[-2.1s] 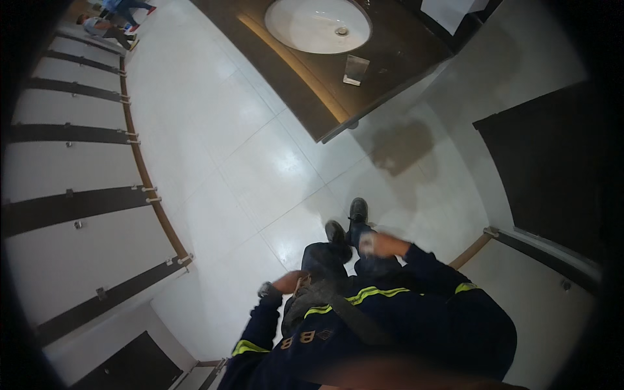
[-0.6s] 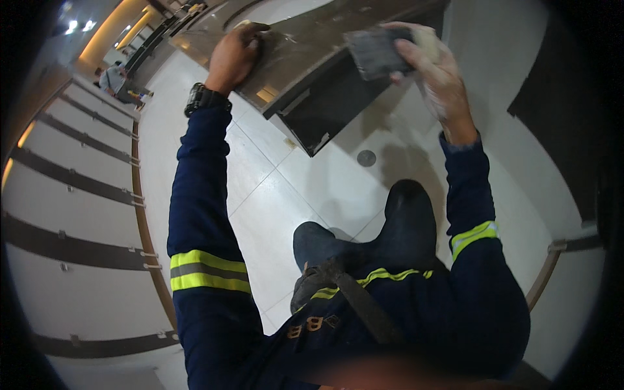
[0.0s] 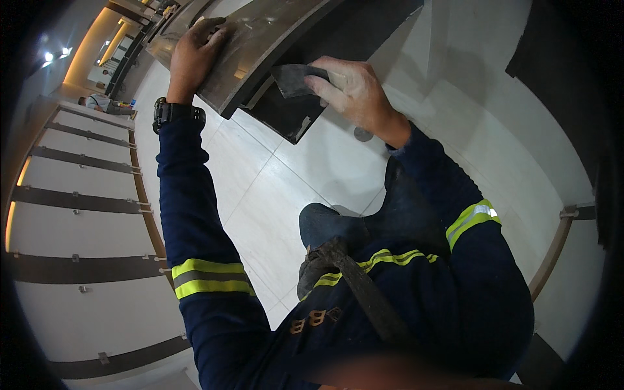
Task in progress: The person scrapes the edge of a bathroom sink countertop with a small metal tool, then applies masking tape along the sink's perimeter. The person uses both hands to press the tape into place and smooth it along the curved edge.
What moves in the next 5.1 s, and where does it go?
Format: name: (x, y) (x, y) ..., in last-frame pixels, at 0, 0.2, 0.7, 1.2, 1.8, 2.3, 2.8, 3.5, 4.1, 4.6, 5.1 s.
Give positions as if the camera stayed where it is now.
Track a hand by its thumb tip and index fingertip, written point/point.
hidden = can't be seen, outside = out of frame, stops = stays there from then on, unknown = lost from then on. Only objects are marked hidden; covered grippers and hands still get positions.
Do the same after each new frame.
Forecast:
small metal scraper: (297, 79) (298, 82) (292, 85) (301, 49) (269, 71) (277, 82) (281, 90) (269, 106) (254, 101) (248, 133) (354, 83)
left hand: (224, 30)/(222, 20) (223, 29)/(220, 20) (217, 29)/(218, 19) (204, 31)/(209, 18) (197, 38)/(209, 19) (225, 20)/(223, 17) (228, 25)/(224, 21) (231, 21)/(228, 18) (220, 18)/(222, 12) (220, 21)/(221, 17) (231, 19)/(226, 14)
right hand: (309, 83)/(309, 76) (309, 84)/(306, 73) (306, 87)/(307, 77) (324, 42)/(322, 42) (296, 66)/(296, 64) (291, 84)/(293, 73) (296, 89)/(297, 81) (280, 109)/(278, 130) (271, 108)/(256, 123) (256, 154)/(252, 157) (355, 98)/(356, 89)

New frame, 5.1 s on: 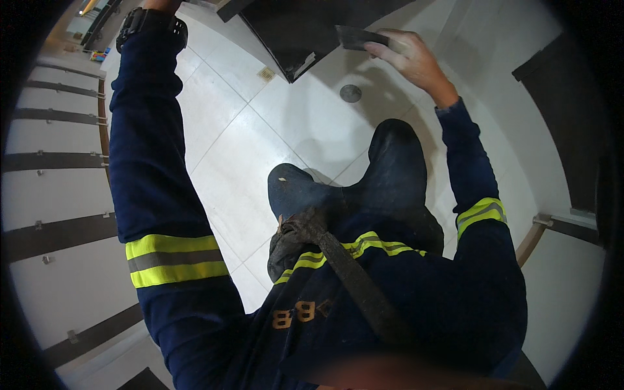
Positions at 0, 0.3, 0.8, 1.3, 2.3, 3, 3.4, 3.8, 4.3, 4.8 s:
small metal scraper: (361, 39) (335, 48) (334, 50) (334, 51) (315, 64) (310, 95) (298, 94) (303, 78) (301, 76) (299, 97)
right hand: (364, 52)/(364, 45) (343, 56)/(344, 51) (345, 58)/(346, 52) (340, 66)/(341, 63) (321, 71)/(324, 77) (314, 113)/(306, 86) (300, 110)/(299, 82) (306, 93)/(293, 74) (300, 89)/(282, 74) (302, 112)/(296, 89)

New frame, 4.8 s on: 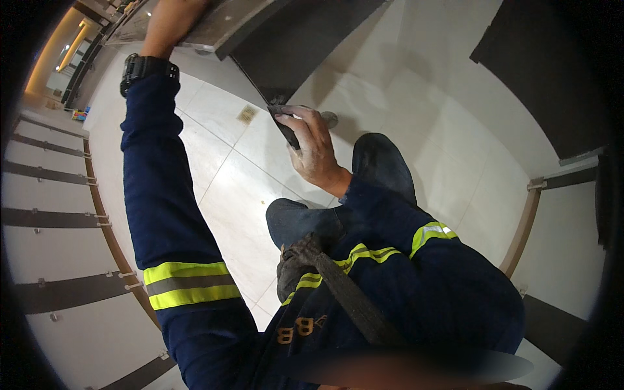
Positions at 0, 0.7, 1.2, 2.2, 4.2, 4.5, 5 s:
small metal scraper: (285, 125) (290, 92) (295, 107) (296, 105) (290, 128) (274, 126) (283, 122)
right hand: (289, 138)/(281, 118) (288, 105)/(288, 82) (299, 108)/(300, 109) (296, 109)/(297, 109) (291, 145)/(286, 115) (286, 132)/(281, 105) (287, 135)/(282, 109)

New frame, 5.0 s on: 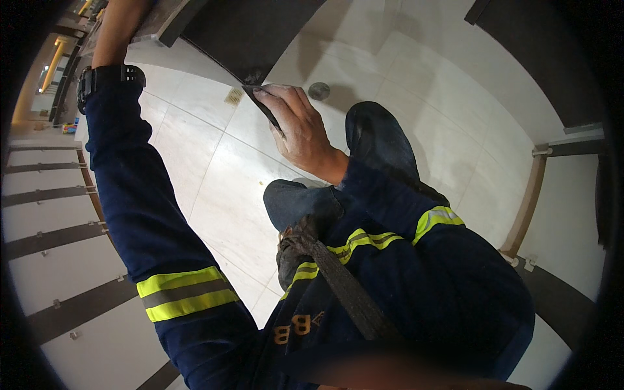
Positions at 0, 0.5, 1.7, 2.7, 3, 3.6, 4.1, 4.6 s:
small metal scraper: (262, 105) (278, 63) outside hidden hidden hidden outside hidden
left hand: outside outside (137, 1)/outside (121, 3)/outside (116, 7)/(126, 2) (124, 7)/outside outside unknown
right hand: (269, 119)/(259, 92) (279, 76)/(280, 47) outside outside outside outside outside unknown

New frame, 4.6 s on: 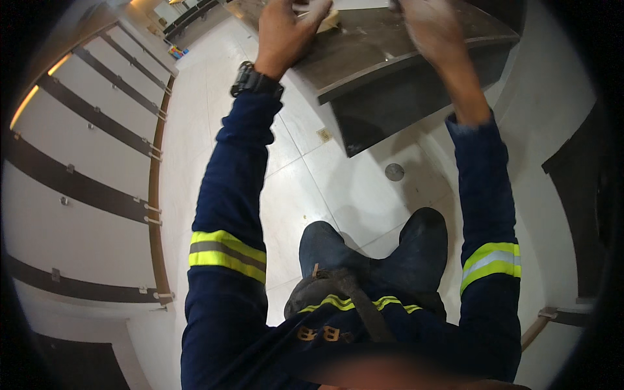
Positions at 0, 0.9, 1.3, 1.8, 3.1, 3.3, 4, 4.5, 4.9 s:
small metal scraper: (395, 5) (292, 125) (362, 159) (362, 158) (356, 146) (336, 129) (350, 131) (358, 127) (345, 126)
left hand: (336, 3)/outside (297, 137)/(286, 120) (363, 184)/(356, 157) (360, 180)/(356, 157) (350, 159)/(350, 152) (343, 144)/(342, 139) (351, 154)/(347, 129) (355, 155)/(352, 122) (345, 157)/(345, 126)
right hand: outside outside (324, 2)/outside (368, 8)/outside (369, 7)/outside (368, 7)/outside (370, 7)/outside (374, 6)/outside (370, 2)/outside

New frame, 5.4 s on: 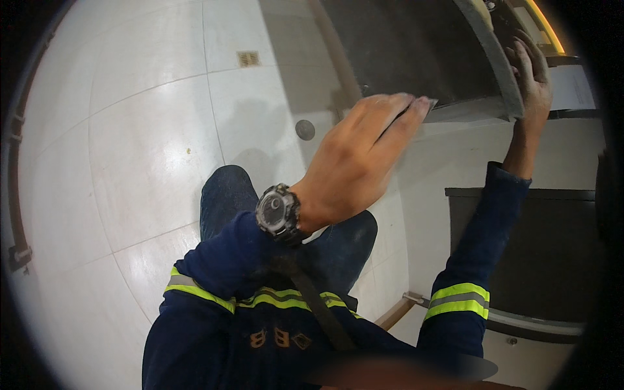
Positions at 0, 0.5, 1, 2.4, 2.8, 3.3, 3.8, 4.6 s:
small metal scraper: (430, 104) (408, 9) outside (520, 7) (520, 7) hidden hidden hidden
roll of cream masking tape: (474, 14) (474, 14) (474, 14) (424, 209) (410, 197) (395, 197) (446, 208) (423, 198)
left hand: (391, 133)/(427, 104) (429, 18)/outside outside (427, 223)/(425, 206) (399, 228)/(409, 195) (381, 195)/(378, 189) (433, 201)/(448, 164) (474, 136)/(482, 120)
right hand: (518, 48)/(518, 35) (522, 51)/(522, 42) (504, 50)/(505, 34) (454, 213)/(465, 191) (460, 190)/(454, 178) (492, 119)/(498, 117) (494, 181)/(504, 176) (443, 149)/(417, 138)

